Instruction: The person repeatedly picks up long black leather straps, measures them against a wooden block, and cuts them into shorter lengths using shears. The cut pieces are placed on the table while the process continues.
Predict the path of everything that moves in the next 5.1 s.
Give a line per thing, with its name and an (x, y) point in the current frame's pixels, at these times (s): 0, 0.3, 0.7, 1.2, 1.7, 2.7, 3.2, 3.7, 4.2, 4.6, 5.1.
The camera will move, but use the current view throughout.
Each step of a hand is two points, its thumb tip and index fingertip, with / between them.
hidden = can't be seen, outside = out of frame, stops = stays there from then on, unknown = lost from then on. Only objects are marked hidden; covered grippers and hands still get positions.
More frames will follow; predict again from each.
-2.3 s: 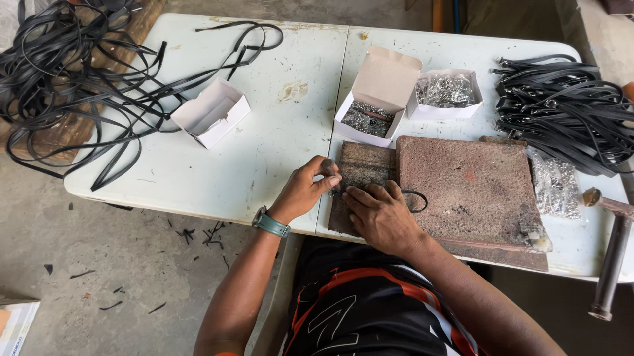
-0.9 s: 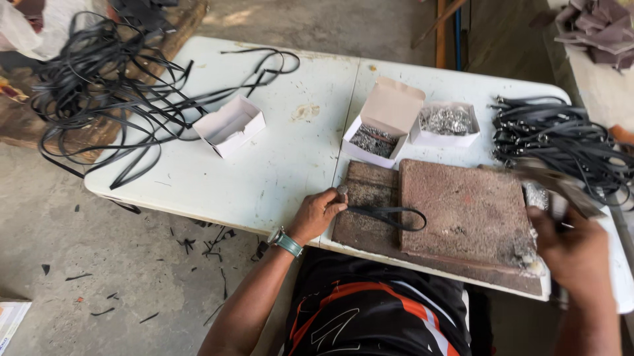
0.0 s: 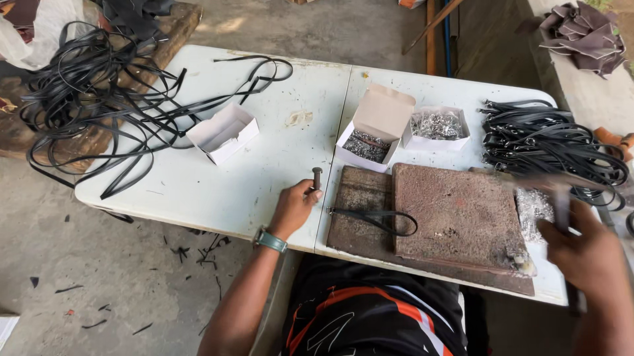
metal hammer: (563, 216) (610, 273) (608, 271) (584, 272) stops
steel rivet punch with flared head: (317, 179) (323, 198) (324, 193) (305, 173) (290, 159) (371, 146) stops
looped black strap with clasp: (374, 219) (374, 219) (381, 232) (472, 232) (462, 216) (497, 232) (512, 230) (495, 235) (481, 248) (488, 238) (483, 243)
left hand: (320, 193)/(316, 190) (314, 204)/(312, 202) (341, 232)/(337, 223) (355, 170)/(347, 146) (287, 171)/(287, 161) (477, 202)/(476, 200) (462, 219)/(469, 212) (451, 220)/(452, 211) (453, 231)/(474, 200) (431, 196)/(432, 198) (427, 183)/(421, 201)
right hand: (542, 229)/(557, 211) (588, 280)/(609, 282) (591, 272)/(615, 264) (446, 211)/(439, 217) (448, 206)/(440, 215) (474, 223)/(456, 227) (481, 229)/(483, 213) (465, 234)/(458, 224) (463, 225)/(441, 232) (452, 227)/(437, 219) (450, 225)/(438, 228)

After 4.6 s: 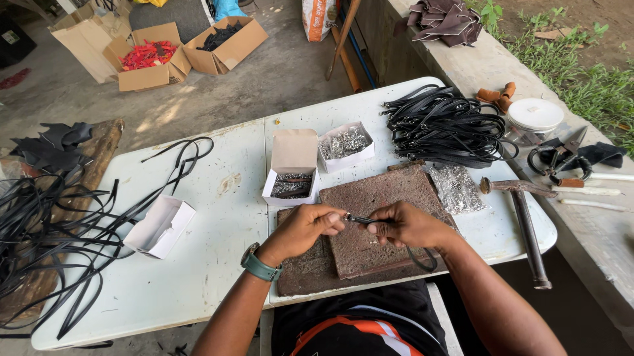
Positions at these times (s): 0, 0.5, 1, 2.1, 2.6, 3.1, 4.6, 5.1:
looped black strap with clasp: (396, 235) (400, 240) (403, 258) hidden hidden hidden hidden hidden
empty white cardboard box: (160, 226) (160, 226) (160, 226) (160, 226) (160, 226) hidden (164, 232) (259, 166)
left hand: (337, 215)/(346, 214) (336, 203)/(346, 218) (364, 250)/(367, 245) (419, 125)/(404, 133) (374, 200)/(368, 188) (363, 231)/(364, 221) (159, 256)/(141, 258) (242, 195)/(224, 179)
right hand: (372, 234)/(362, 230) (372, 232)/(369, 237) (411, 246)/(408, 246) (498, 117)/(494, 114) (504, 130)/(507, 126) (416, 200)/(410, 192) (352, 171)/(353, 162) (351, 136)/(338, 152)

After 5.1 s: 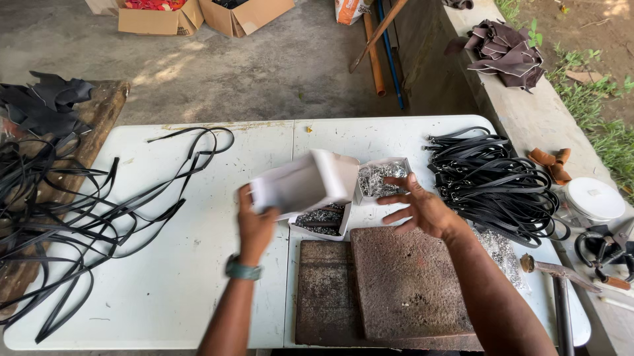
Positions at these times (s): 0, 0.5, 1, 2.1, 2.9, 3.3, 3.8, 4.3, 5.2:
empty white cardboard box: (300, 185) (427, 210) (408, 161) (404, 163) (398, 174) (410, 184) (410, 185) (410, 190) (397, 201)
left hand: (272, 210)/(253, 187) (392, 187)/(401, 162) (334, 212)/(332, 191) (392, 184)/(376, 150) (377, 171)/(368, 159) (394, 188)/(377, 166) (394, 192)/(378, 171) (398, 196)/(376, 174) (381, 195)/(375, 183)
right hand: (414, 175)/(387, 180) (449, 210)/(421, 219) (423, 190)/(411, 141) (409, 187)/(410, 140) (422, 160)/(420, 169) (434, 176)/(428, 175) (439, 181)/(438, 178) (420, 186)/(429, 185) (417, 186)/(419, 181)

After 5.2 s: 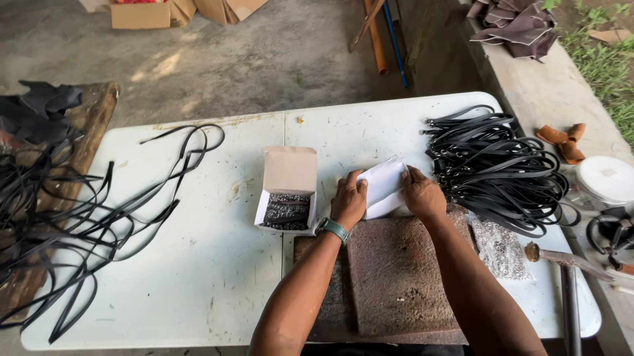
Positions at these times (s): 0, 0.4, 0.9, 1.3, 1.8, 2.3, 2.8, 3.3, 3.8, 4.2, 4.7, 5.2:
steel rivet punch with flared head: hidden hidden hidden (261, 200) (500, 209) (607, 207) outside outside stops
thin rusty metal punch: hidden hidden hidden hidden (614, 229) outside outside outside outside stops
left hand: (366, 182)/(361, 169) (292, 206)/(293, 210) (283, 226)/(277, 220) (267, 221)/(266, 209) (492, 223)/(493, 222) (606, 212)/(601, 204) (627, 292)/(623, 288) outside (365, 303)/(363, 290) (409, 262)/(411, 251) (450, 229)/(449, 214) (461, 230)/(458, 217)
right hand: (403, 170)/(407, 164) (371, 183)/(367, 175) (285, 217)/(290, 208) (335, 201)/(336, 191) (624, 239)/outside outside outside outside (520, 250)/(512, 234) (509, 229)/(505, 226) (492, 205)/(492, 206) (512, 225)/(510, 225)

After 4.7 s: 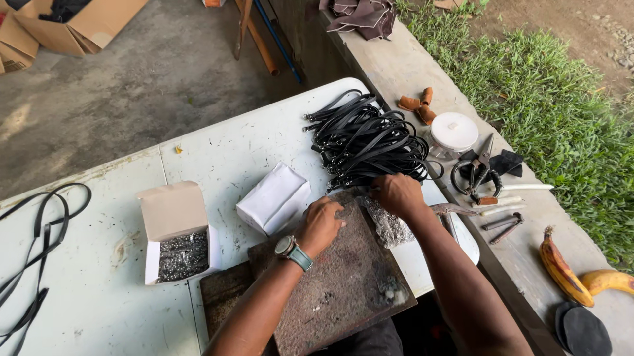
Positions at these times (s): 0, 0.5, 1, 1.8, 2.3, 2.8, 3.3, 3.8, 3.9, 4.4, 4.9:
empty white cardboard box: (273, 199) (273, 199) (273, 199) (273, 199) (273, 199) (273, 199) (271, 169) (280, 150) (282, 147) (296, 138) (291, 150)
white rivet box with flip lid: (180, 247) (180, 247) (180, 247) (180, 247) (180, 247) (189, 241) (219, 191) (237, 162) (244, 159) (257, 148) (256, 160)
open white box of metal clasps: hidden hidden hidden hidden hidden hidden (277, 184) (285, 169) (286, 165) (300, 158) hidden
clear plastic bag of rivets: (390, 222) (386, 217) (389, 214) (314, 223) (172, 257) (192, 248) (226, 198) (243, 171) (248, 167) (262, 154) (261, 166)
left hand: (345, 223)/(341, 210) (351, 222)/(346, 210) (366, 208)/(371, 208) (284, 223)/(287, 219) (162, 279)/(162, 277) (171, 257)/(170, 243) (211, 214)/(201, 205) (232, 181)/(220, 176) (238, 176)/(227, 172) (251, 162)/(242, 158) (194, 276)/(187, 266)
right hand: (374, 190)/(376, 191) (391, 204)/(391, 203) (404, 216)/(402, 213) (334, 220)/(331, 216) (175, 240)/(176, 239) (293, 216)/(257, 169) (273, 195)/(282, 149) (281, 165)/(295, 125) (284, 160)/(298, 123) (279, 141)/(301, 109) (255, 100)/(256, 110)

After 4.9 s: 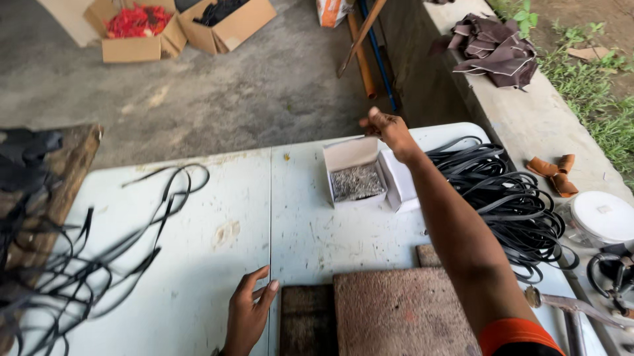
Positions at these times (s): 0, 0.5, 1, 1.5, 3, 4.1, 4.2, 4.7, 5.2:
long black leather strap: (176, 194) (176, 194) (176, 194) (176, 194) (278, 331) (261, 336) (265, 335) (355, 288) (347, 295)
black-handled shears: (614, 277) (614, 277) (614, 277) (614, 277) (614, 277) (614, 277) (614, 277) (598, 248) (630, 250)
left hand: (278, 280)/(270, 267) (319, 338)/(293, 301) (321, 349)/(296, 309) (209, 222)/(198, 215) (260, 354)/(261, 348) (356, 348)/(355, 323) (368, 342)/(369, 326) (363, 318)/(360, 312) (354, 324)/(350, 315)
right hand: (370, 117)/(364, 126) (432, 273)/(445, 237) (377, 312)/(379, 268) (336, 322)/(333, 284) (441, 303)/(439, 294) (464, 334)/(466, 325) (467, 335)/(470, 325) (607, 260)/(633, 255) (633, 247)/outside

